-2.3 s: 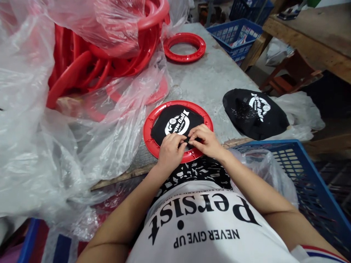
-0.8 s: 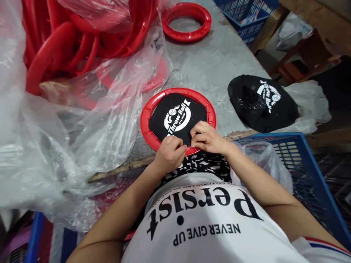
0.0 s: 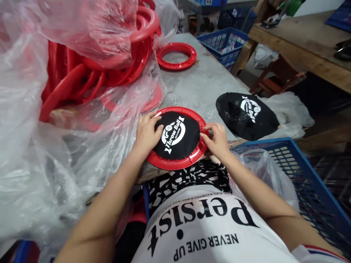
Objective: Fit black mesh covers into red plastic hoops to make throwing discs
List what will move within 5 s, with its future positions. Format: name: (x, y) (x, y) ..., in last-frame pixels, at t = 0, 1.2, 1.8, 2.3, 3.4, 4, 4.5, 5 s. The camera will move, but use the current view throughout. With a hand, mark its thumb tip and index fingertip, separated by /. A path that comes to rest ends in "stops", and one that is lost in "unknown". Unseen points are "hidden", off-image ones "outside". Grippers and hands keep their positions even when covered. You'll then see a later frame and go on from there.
red plastic hoop: (175, 138) (182, 165) stops
black mesh cover with white logo: (175, 135) (182, 161) stops
left hand: (162, 125)/(162, 118) (179, 132)/(176, 133) (177, 128)/(175, 130) (176, 127)/(175, 129) (166, 134)/(170, 130) (170, 129)/(170, 130) (167, 127)/(169, 129) (160, 131)/(166, 128)
right hand: (201, 133)/(202, 130) (203, 136)/(197, 128) (183, 128)/(183, 129) (183, 127)/(184, 128) (180, 127)/(179, 127) (176, 127)/(177, 128) (176, 126)/(177, 128) (178, 125)/(174, 125)

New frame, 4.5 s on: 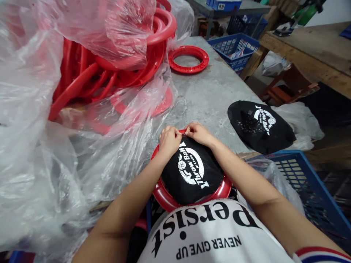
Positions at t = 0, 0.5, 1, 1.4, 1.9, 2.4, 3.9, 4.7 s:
left hand: (177, 133)/(179, 135) (170, 137)/(177, 135) (173, 141)/(178, 139) (174, 138)/(176, 140) (172, 137)/(173, 139) (167, 135)/(171, 135) (166, 141)/(168, 143) (166, 141)/(168, 143)
right hand: (187, 133)/(187, 135) (188, 132)/(184, 132) (179, 136)/(181, 137) (179, 135)/(181, 137) (179, 134)/(180, 136) (180, 133)/(179, 135) (174, 137)/(175, 139) (174, 138)/(175, 140)

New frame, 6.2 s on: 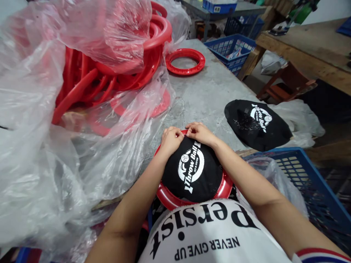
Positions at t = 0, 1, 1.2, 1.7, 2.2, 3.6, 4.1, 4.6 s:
right hand: (188, 135)/(188, 136) (188, 134)/(188, 136) (188, 134)/(188, 135) (188, 133)/(188, 136) (201, 136)/(201, 133) (193, 135)/(195, 137) stops

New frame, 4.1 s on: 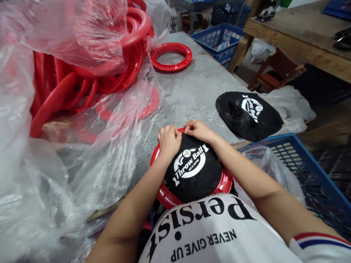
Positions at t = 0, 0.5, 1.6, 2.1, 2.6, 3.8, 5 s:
left hand: (177, 133)/(178, 136) (176, 133)/(178, 136) (179, 135)/(179, 136) (179, 139)/(178, 139) (174, 141)/(175, 137) (172, 135)/(173, 136) (167, 133)/(172, 131)
right hand: (186, 131)/(188, 134) (185, 131)/(188, 134) (186, 131)/(181, 129) (180, 135)/(181, 136) (180, 135)/(181, 135) (179, 134)/(180, 135) (181, 135)/(177, 131)

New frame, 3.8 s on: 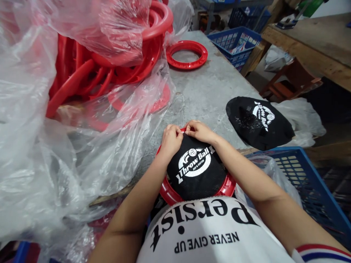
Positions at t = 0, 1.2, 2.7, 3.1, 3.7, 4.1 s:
left hand: (180, 133)/(180, 134) (175, 130)/(180, 129) (188, 132)/(189, 134) stops
right hand: (186, 132)/(187, 134) (188, 134)/(185, 129) (194, 132)/(195, 134) stops

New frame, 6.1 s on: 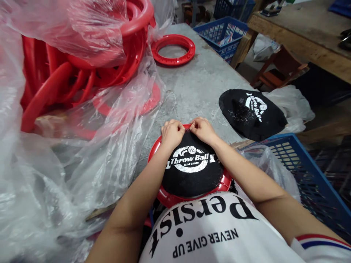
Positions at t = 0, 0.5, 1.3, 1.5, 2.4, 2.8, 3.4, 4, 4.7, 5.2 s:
left hand: (181, 128)/(183, 131) (173, 124)/(179, 122) (175, 132)/(176, 133) (179, 132)/(177, 134) (177, 131)/(177, 133) (176, 131)/(176, 133) (174, 131)/(175, 133) (167, 134)/(174, 132) (170, 134)/(171, 135) (168, 133)/(170, 135)
right hand: (192, 127)/(192, 130) (198, 118)/(195, 116) (178, 131)/(179, 133) (179, 131)/(179, 132) (184, 130)/(184, 131) (184, 129)/(185, 131) (184, 128)/(185, 130) (177, 131)/(175, 132) (176, 131)/(177, 133) (176, 128)/(176, 132)

